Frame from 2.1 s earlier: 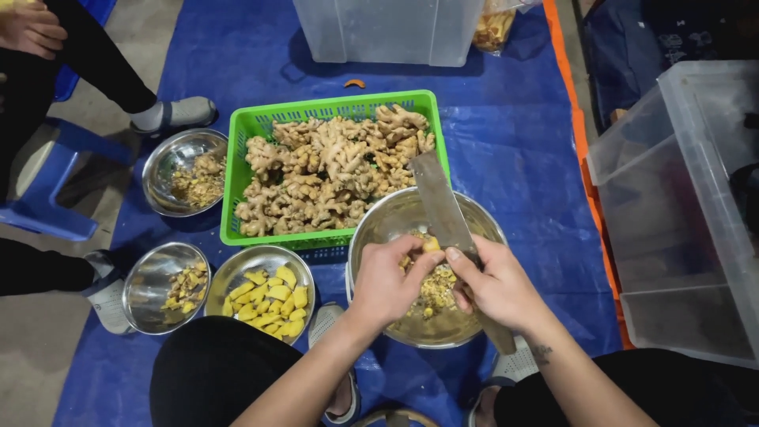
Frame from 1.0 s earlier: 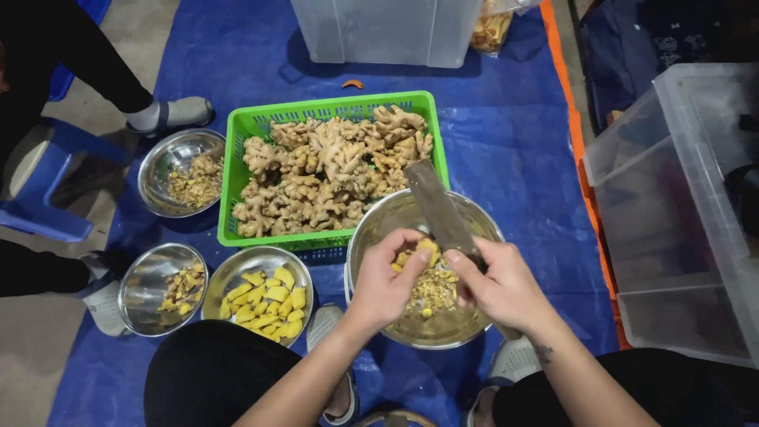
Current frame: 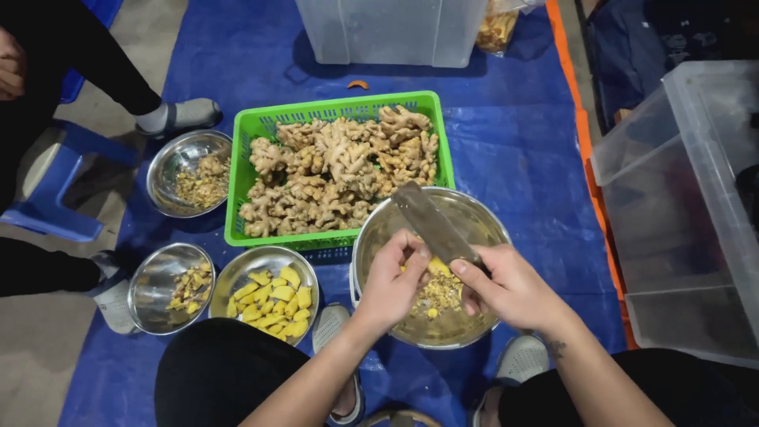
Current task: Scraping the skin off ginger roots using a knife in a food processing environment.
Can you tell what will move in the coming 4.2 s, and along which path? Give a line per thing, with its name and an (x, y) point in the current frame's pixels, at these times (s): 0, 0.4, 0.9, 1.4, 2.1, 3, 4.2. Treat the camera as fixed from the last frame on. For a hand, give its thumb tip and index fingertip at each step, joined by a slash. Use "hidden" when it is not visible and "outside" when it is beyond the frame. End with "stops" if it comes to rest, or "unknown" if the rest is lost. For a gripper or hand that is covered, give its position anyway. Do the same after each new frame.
large flat-bladed knife: (451, 244) (456, 244) (457, 249) (460, 243) (462, 242) (470, 227) (483, 242)
large steel bowl with peelings: (433, 268) (433, 268) (433, 268) (433, 268) (433, 268) (432, 268) (462, 257)
small peeled ginger piece: (436, 267) (438, 269) (441, 272) (441, 266) (447, 267) (395, 237) (145, 312)
left hand: (423, 249)/(428, 255) (427, 251)/(432, 257) (430, 253)/(435, 258) (430, 248)/(434, 257) (445, 255)/(439, 256) (381, 227)/(400, 218) (72, 311)/(127, 308)
right hand: (451, 263)/(463, 294) (454, 262)/(466, 303) (454, 265)/(471, 304) (457, 260)/(474, 304) (457, 257)/(478, 296) (458, 240)/(459, 234) (483, 264)/(493, 265)

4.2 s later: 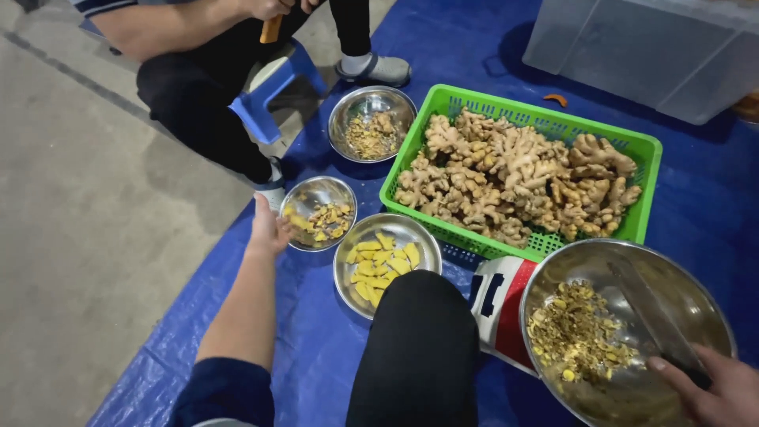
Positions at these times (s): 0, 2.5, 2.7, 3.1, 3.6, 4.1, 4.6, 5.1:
large flat-bladed knife: (665, 334) (680, 354) (681, 349) (630, 358) (609, 355) (559, 346) (617, 346) (673, 322)
large steel bowl with peelings: (626, 336) (601, 327) (603, 329) (600, 335) (601, 342) (586, 344) (586, 332) (591, 329)
pale knobby ginger root: (527, 164) (527, 164) (527, 164) (527, 164) (527, 164) (526, 154) (548, 156) (624, 189)
right hand: (655, 358)/(662, 366) (669, 393)/(690, 317) (667, 391)/(687, 315) (642, 403)/(634, 325) (621, 394)/(618, 360) (597, 378)/(599, 360) (648, 391)/(633, 346) (685, 380)/(695, 329)

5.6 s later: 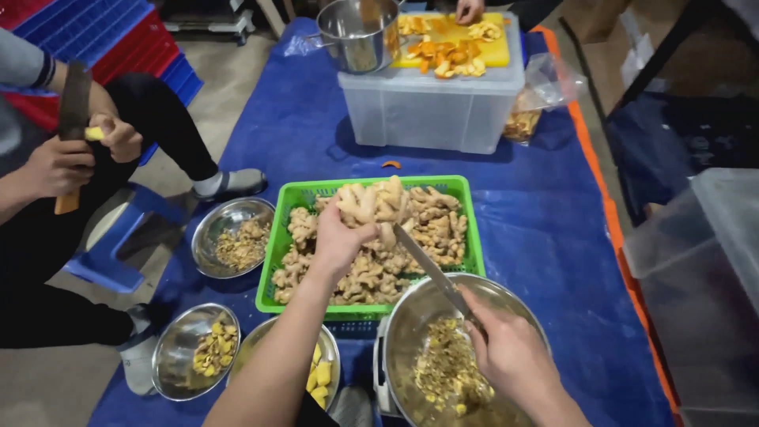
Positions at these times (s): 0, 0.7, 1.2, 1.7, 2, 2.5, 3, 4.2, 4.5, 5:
large flat-bladed knife: (448, 291) (429, 269) (426, 265) (408, 257) (423, 252) (491, 299) (462, 336) (485, 326) (469, 332) (473, 327)
pale knobby ginger root: (372, 204) (356, 186) (354, 183) (360, 173) (330, 188) (423, 308) (448, 374) (467, 369) (461, 375) (467, 375)
left hand: (379, 232)/(369, 199) (373, 207)/(352, 199) (378, 203)/(356, 195) (384, 181)/(374, 184) (334, 187)/(340, 186) (426, 309)/(424, 295) (459, 366)/(451, 358) (447, 366)/(445, 348) (453, 365)/(446, 358) (454, 374)/(449, 349)
right hand: (469, 328)/(460, 283) (438, 308)/(447, 272) (433, 310)/(445, 266) (413, 280)/(413, 244) (423, 282)/(429, 240) (484, 327)/(486, 327) (470, 366)/(476, 320) (477, 332)/(468, 345) (466, 348)/(469, 371) (468, 345)/(475, 376)

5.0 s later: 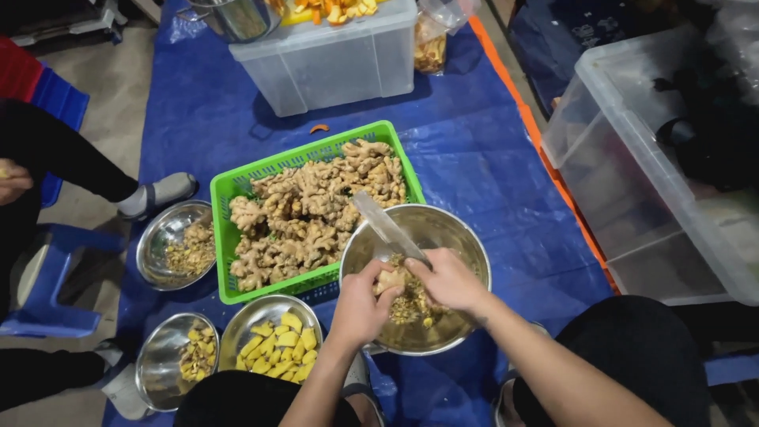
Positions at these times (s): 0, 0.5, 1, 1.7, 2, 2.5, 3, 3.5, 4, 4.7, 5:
large flat-bladed knife: (408, 247) (392, 251) (403, 241) (401, 251) (413, 237) (410, 238) (395, 250) (400, 244) (410, 240) (413, 243) (400, 250)
pale knobby ginger root: (390, 281) (392, 283) (375, 272) (382, 278) (383, 268) (384, 263) (380, 275) (385, 275) (390, 273) (398, 272) (385, 278)
left hand: (401, 291)/(393, 272) (402, 294)/(396, 278) (379, 272)/(367, 258) (392, 277)/(379, 261) (387, 270)/(375, 253) (391, 273)/(371, 249) (399, 279)/(369, 253) (396, 280)/(369, 254) (395, 283)/(372, 255) (411, 290)/(388, 245) (398, 289)/(373, 251)
right hand: (407, 264)/(419, 287) (406, 265)/(412, 277) (410, 249)/(404, 267) (407, 260)/(406, 282) (414, 248)/(413, 271) (410, 252)/(413, 274) (402, 259)/(399, 244) (398, 255)/(406, 264) (411, 251)/(412, 259) (420, 258)/(414, 272) (408, 263)/(405, 280)

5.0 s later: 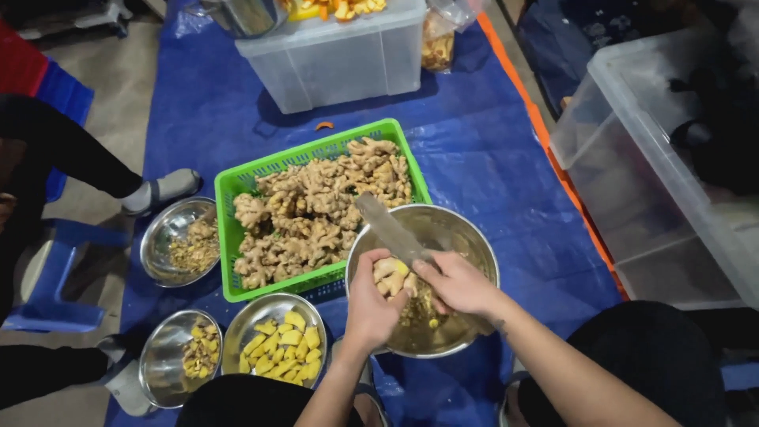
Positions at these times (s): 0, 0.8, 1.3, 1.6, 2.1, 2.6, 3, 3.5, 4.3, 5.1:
large flat-bladed knife: (409, 250) (417, 229) (432, 226) (437, 243) (438, 241) (450, 233) (419, 240) (403, 241) (407, 236) (419, 246)
pale knobby ginger root: (394, 278) (393, 271) (417, 277) (387, 267) (392, 268) (402, 269) (397, 271) (401, 274) (405, 265) (408, 268)
left hand: (407, 289)/(382, 250) (407, 285)/(385, 257) (399, 260)/(414, 259) (375, 257)/(382, 255) (386, 261)/(390, 262) (412, 266)/(408, 260) (399, 270)/(398, 261) (400, 267)/(401, 268) (402, 268)/(399, 269) (408, 285)/(405, 265)
right hand: (417, 263)/(414, 280) (424, 259)/(422, 271) (433, 244)/(436, 241) (436, 262)/(454, 279) (446, 266)/(453, 262) (460, 259)/(455, 249) (424, 261)/(422, 244) (419, 261)/(414, 237) (417, 249)/(427, 263) (414, 255)/(426, 284)

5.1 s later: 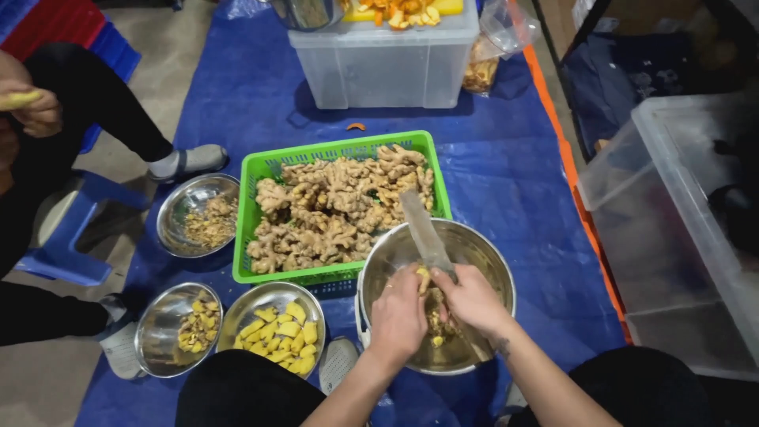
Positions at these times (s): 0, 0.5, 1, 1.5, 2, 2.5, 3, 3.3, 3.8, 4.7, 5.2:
large flat-bladed knife: (438, 261) (442, 250) (425, 261) (428, 263) (429, 262) (435, 263) (438, 261) (431, 276) (430, 273) (454, 246) (436, 260)
pale knobby ginger root: (422, 281) (423, 279) (417, 291) (426, 298) (425, 298) (424, 300) (424, 297) (420, 306) (420, 303) (412, 295) (407, 281)
left hand: (419, 297)/(419, 276) (422, 291)/(420, 275) (420, 285)/(422, 275) (423, 295)/(430, 298) (418, 290)/(413, 283) (420, 289)/(422, 286) (412, 286)/(412, 278) (427, 293)/(425, 284) (424, 294)/(416, 291) (415, 294)/(401, 280) (405, 288)/(389, 268)
right hand: (431, 269)/(438, 300) (439, 261)/(446, 292) (435, 277)/(429, 250) (441, 278)/(445, 289) (439, 278)/(437, 279) (443, 281)/(440, 281) (442, 279)/(443, 278) (443, 288)/(435, 270) (440, 284)/(434, 281) (454, 265)/(463, 270) (433, 281)/(435, 271)

